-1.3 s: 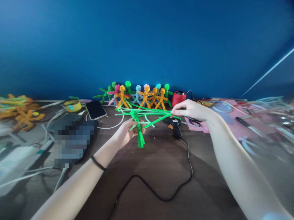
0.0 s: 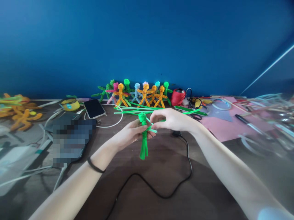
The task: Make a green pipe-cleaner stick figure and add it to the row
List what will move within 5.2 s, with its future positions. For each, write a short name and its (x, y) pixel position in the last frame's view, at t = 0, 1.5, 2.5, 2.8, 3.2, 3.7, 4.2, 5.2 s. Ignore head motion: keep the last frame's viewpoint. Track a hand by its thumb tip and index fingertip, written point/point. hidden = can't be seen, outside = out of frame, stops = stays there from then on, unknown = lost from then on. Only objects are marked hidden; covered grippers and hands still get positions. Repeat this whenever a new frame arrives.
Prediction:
green pipe-cleaner stick figure: (144, 133) (147, 132) (146, 129) (144, 124) (140, 121) (139, 121) (143, 123) (141, 120)
left hand: (149, 126)/(152, 123) (153, 130)/(153, 122) (151, 127)/(150, 121) (145, 121)/(144, 117) (142, 119)/(138, 116) (138, 119)/(136, 117) (142, 124)/(145, 121) (142, 118)/(137, 115)
right hand: (152, 127)/(151, 125) (152, 125)/(152, 125) (151, 123)/(149, 123) (148, 120)/(143, 123) (143, 123)/(147, 133) (139, 129)/(141, 137) (148, 120)/(149, 128) (146, 126)/(145, 131)

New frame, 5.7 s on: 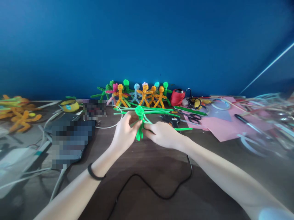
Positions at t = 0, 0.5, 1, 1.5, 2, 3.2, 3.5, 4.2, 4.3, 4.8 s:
green pipe-cleaner stick figure: (140, 123) (142, 124) (144, 127) (145, 126) (144, 124) (145, 129) stops
left hand: (141, 122)/(141, 117) (142, 125)/(144, 118) (146, 125)/(147, 117) (146, 122)/(145, 119) (145, 122)/(146, 118) (146, 126)/(149, 118) (146, 125)/(147, 121) (146, 123)/(145, 121) (147, 124)/(145, 124) (145, 124)/(144, 126)
right hand: (143, 132)/(145, 136) (148, 123)/(154, 130) (153, 118)/(157, 125) (151, 125)/(154, 131) (147, 130)/(148, 136) (154, 124)/(157, 128) (153, 127)/(156, 133) (149, 128)/(151, 135) stops

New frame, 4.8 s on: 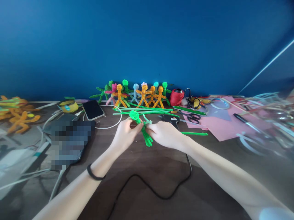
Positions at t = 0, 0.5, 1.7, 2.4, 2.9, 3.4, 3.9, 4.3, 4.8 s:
left hand: (144, 124)/(143, 126) (143, 127)/(141, 128) (140, 124)/(139, 126) (147, 128)/(146, 130) (140, 125)/(139, 127) (147, 131)/(149, 131) (143, 122)/(143, 122) (148, 127)/(146, 129) (144, 123)/(143, 124)
right hand: (147, 129)/(150, 136) (148, 129)/(149, 130) (148, 129)/(149, 133) (150, 126)/(156, 131) (148, 132)/(150, 138) (149, 122)/(159, 128) (150, 122)/(155, 128) (148, 116)/(157, 124) (147, 121)/(153, 129)

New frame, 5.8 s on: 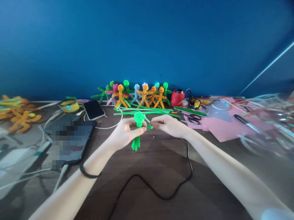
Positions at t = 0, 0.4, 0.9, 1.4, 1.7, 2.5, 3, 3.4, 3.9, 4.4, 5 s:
green pipe-cleaner stick figure: (138, 129) (136, 126) (140, 128) (138, 127) (138, 125) (138, 128) (145, 129) (141, 132) (140, 128) (143, 134) (140, 130)
left hand: (146, 129)/(146, 129) (144, 124)/(143, 126) (146, 130)/(148, 129) (146, 125)/(144, 127) (143, 126)/(143, 127) (146, 125)/(144, 127) (147, 132)/(148, 132) (150, 133)/(149, 131) (145, 128)/(145, 130) (151, 136)/(152, 137) (148, 126)/(147, 128)
right hand: (149, 125)/(154, 132) (146, 133)/(154, 140) (151, 124)/(150, 127) (149, 132)/(154, 139) (151, 130)/(149, 133) (151, 131)/(151, 139) (153, 130)/(153, 135) (151, 127)/(157, 134) (150, 132)/(154, 143) (150, 128)/(154, 135) (150, 128)/(152, 137)

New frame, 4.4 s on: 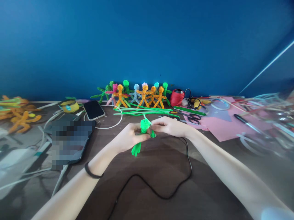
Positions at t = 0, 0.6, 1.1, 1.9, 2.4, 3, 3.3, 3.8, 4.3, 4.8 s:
green pipe-cleaner stick figure: (142, 134) (139, 130) (140, 128) (140, 132) (138, 130) (141, 130) (139, 127) (140, 124) (140, 129) (137, 125)
left hand: (151, 136)/(151, 137) (147, 126)/(147, 128) (144, 129)/(144, 130) (149, 131)/(147, 131) (143, 129)/(144, 132) (147, 126)/(147, 128) (144, 123)/(143, 125) (141, 126)/(142, 127) (147, 129)/(146, 129) (144, 122)/(143, 124)
right hand: (150, 128)/(153, 135) (149, 128)/(152, 137) (150, 132)/(153, 139) (147, 129)/(153, 138) (149, 123)/(158, 129) (148, 123)/(151, 132) (148, 126)/(149, 134) (148, 130)/(149, 135) (148, 124)/(155, 129) (147, 130)/(149, 139)

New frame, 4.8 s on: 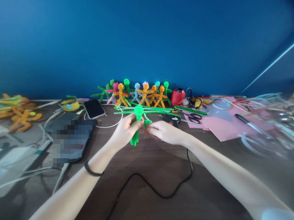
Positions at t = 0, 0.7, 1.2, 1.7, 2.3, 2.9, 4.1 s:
green pipe-cleaner stick figure: (138, 124) (143, 127) (144, 122) (143, 123) (144, 126) (140, 126) (148, 128)
left hand: (144, 121)/(143, 123) (149, 129)/(151, 129) (148, 123)/(147, 124) (143, 125)/(145, 123) (146, 121)/(146, 124) (142, 122)/(140, 127) (151, 126)/(151, 121)
right hand: (147, 130)/(150, 139) (150, 123)/(155, 129) (147, 128)/(153, 137) (148, 121)/(159, 128) (145, 126)/(148, 133) (144, 132)/(144, 137) (149, 117)/(156, 126)

